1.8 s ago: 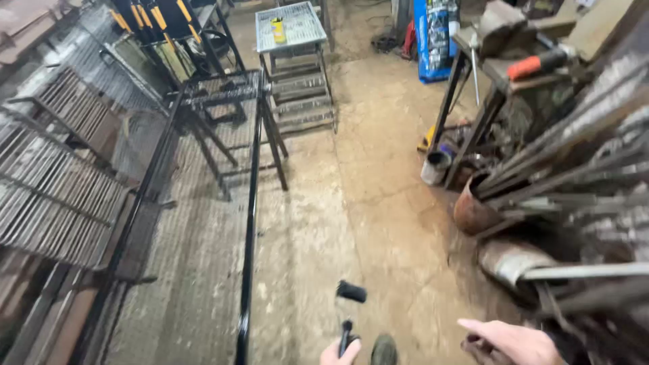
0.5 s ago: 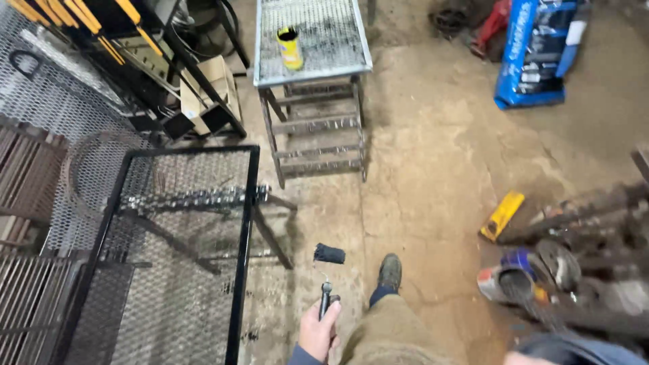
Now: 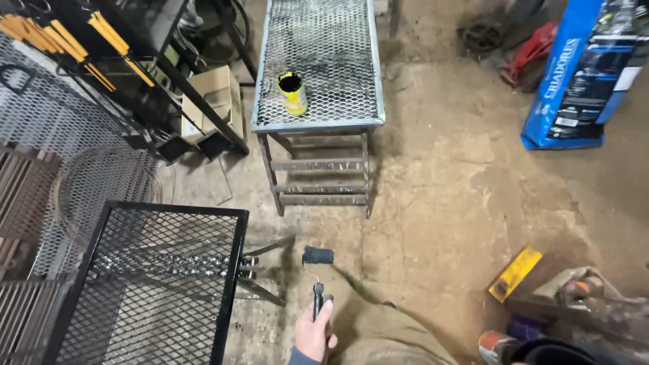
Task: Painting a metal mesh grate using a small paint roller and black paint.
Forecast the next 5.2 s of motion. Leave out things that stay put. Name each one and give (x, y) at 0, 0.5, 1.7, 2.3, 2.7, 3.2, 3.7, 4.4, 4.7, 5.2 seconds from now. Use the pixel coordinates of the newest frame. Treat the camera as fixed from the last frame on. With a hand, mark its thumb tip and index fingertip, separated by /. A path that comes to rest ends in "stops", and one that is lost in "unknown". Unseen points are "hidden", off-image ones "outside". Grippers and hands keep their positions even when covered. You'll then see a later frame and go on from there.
small black paint roller: (317, 260) (279, 176) (276, 109) (336, 181) (395, 188) (380, 157) (374, 120) (358, 105) (345, 87) (341, 51)
yellow can of black paint: (293, 93) (293, 93) (322, 88) (372, 115) (379, 113) (389, 68) (352, 37) (333, 45) (333, 32) (333, 32)
thin black paintbrush: hidden hidden (343, 93) (391, 104) (387, 97) (402, 61) (358, 36) (345, 23) (339, 18) (338, 19)
left hand: (329, 305)/(332, 304) (295, 198)/(302, 201) (306, 115)/(306, 114) (377, 174)/(372, 174) (430, 169)/(422, 162) (418, 154)/(415, 151) (410, 115)/(412, 115) (393, 97)/(390, 100) (377, 85)/(373, 92) (369, 55)/(360, 62)
right hand: outside (382, 181)/(374, 157) (331, 106)/(313, 85) (384, 131)/(357, 117) (396, 121)/(368, 119) (399, 79)/(378, 71) (361, 46)/(347, 38) (348, 52)/(330, 43) (353, 26)/(338, 14) (340, 18)/(334, 17)

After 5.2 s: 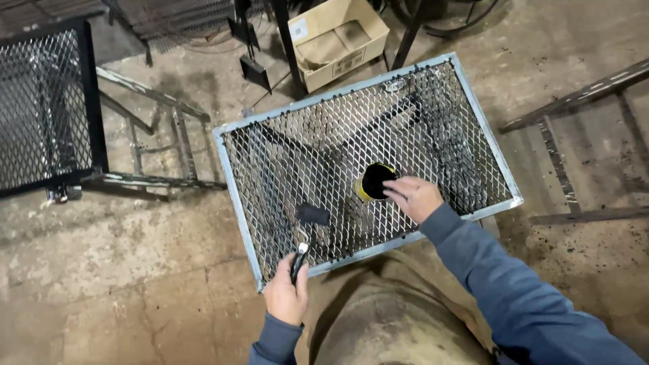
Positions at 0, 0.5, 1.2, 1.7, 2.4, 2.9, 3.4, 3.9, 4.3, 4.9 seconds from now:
small black paint roller: (311, 219) (383, 180) (379, 182) stops
thin black paintbrush: (389, 189) (414, 175) (418, 172) (414, 171) (413, 171) (412, 172) (411, 172) (416, 174) (413, 180) (413, 180)
left hand: (304, 266)/(294, 255) (367, 218)/(360, 204) (371, 207)/(366, 197) (369, 204)/(368, 200) stops
right hand: (387, 193)/(387, 182) (416, 179)/(416, 168) (423, 179)/(422, 165) (419, 177)/(419, 165) (419, 177)/(417, 164) (418, 177)/(416, 165) (416, 178)/(414, 165) (421, 181)/(419, 167) (419, 186)/(416, 174) (419, 185)/(417, 173)

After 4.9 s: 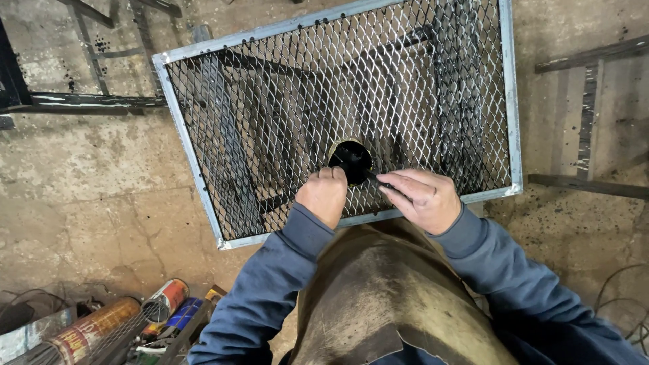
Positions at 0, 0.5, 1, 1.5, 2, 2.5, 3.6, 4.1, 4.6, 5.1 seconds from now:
small black paint roller: (346, 163) (346, 163) (346, 164) (344, 163) (345, 164) (346, 162) (346, 164) (341, 176) (223, 196) (231, 200)
thin black paintbrush: (379, 180) (382, 175) (379, 182) (384, 177) (382, 184) (379, 184) (382, 184) (383, 170) (369, 172) (369, 173)
left hand: (333, 183)/(333, 177) (332, 183)/(332, 177) (334, 184)/(334, 180) (330, 181)/(332, 176) (332, 185)/(333, 182) (331, 182)/(331, 177) (333, 184)/(334, 180) (324, 209)/(315, 199) (232, 239)/(219, 229) (243, 236)/(230, 225)
right hand: (384, 189)/(384, 176) (386, 182)/(386, 169) (384, 191)/(384, 178) (390, 185)/(390, 172) (387, 192)/(387, 178) (383, 191)/(383, 179) (388, 195)/(388, 182) (399, 181)/(400, 169) (369, 180)/(367, 167) (370, 181)/(367, 170)

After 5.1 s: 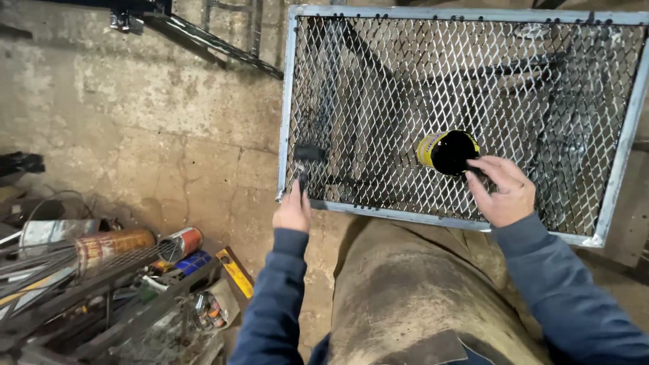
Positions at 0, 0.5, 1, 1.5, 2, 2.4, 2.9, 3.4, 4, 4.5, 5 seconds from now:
small black paint roller: (307, 157) (307, 94) (306, 129) (301, 143) (299, 135) (303, 65) (307, 44) (305, 23) (313, 27) (316, 35) (319, 48)
thin black paintbrush: (469, 166) (455, 166) stops
left hand: (306, 195)/(297, 180) (308, 134)/(300, 118) (306, 169)/(296, 152) (301, 185)/(291, 167) (298, 174)/(288, 159) (302, 102)/(294, 90) (305, 81)/(297, 68) (303, 60)/(296, 52) (313, 66)/(305, 57) (312, 74)/(305, 63) (314, 88)/(308, 75)
right hand: (470, 174)/(473, 161) (466, 198)/(512, 159) (456, 206)/(493, 173) (452, 198)/(488, 165) (454, 201)/(488, 170) (456, 205)/(490, 174) (455, 204)/(488, 173) (457, 209)/(488, 178) (456, 206)/(487, 177) (461, 207)/(491, 179) (465, 205)/(494, 179)

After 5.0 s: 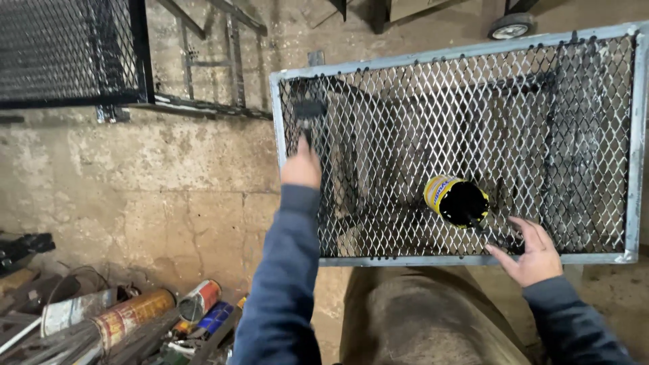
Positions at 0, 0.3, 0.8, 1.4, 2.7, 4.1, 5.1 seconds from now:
small black paint roller: (308, 113) (307, 91) (314, 168) (321, 237) (308, 242) (306, 263) (306, 229)
left hand: (311, 151)/(303, 139) (314, 128)/(304, 118) (319, 207)/(308, 192) (327, 280)/(314, 264) (264, 274)/(279, 254) (307, 300)/(303, 290) (306, 264)/(301, 258)
right hand: (490, 248)/(514, 217) (489, 249)/(509, 219) (491, 249)/(511, 220) (491, 252)/(509, 225) (472, 288)/(491, 268) (464, 287)/(467, 262) (463, 280)/(466, 256)

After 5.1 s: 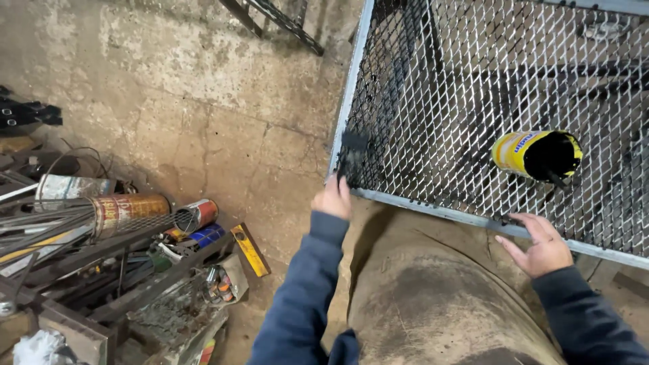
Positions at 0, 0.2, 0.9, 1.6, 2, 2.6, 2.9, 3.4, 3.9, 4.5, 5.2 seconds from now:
small black paint roller: (352, 146) (347, 170) (342, 180) (366, 177) (387, 177) (371, 174) (402, 180) (372, 168) (390, 158) (386, 163) (376, 146)
left hand: (342, 181)/(336, 176) (336, 206)/(332, 201) (321, 210)/(317, 202) (330, 169)/(333, 160) (350, 175)/(351, 164) (335, 173)/(338, 161) (369, 178)/(370, 168) (337, 187)/(347, 168) (368, 199)/(366, 173) (376, 207)/(367, 182) (360, 186)/(357, 161)
right hand: (500, 240)/(512, 216) (500, 241)/(515, 217) (496, 241)/(512, 219) (481, 254)/(503, 237) (476, 258)/(499, 242) (485, 265)/(510, 250) (482, 266)/(505, 251) (488, 259)/(508, 241) (504, 253)/(524, 234) (529, 258)/(545, 235) (519, 250)/(535, 229)

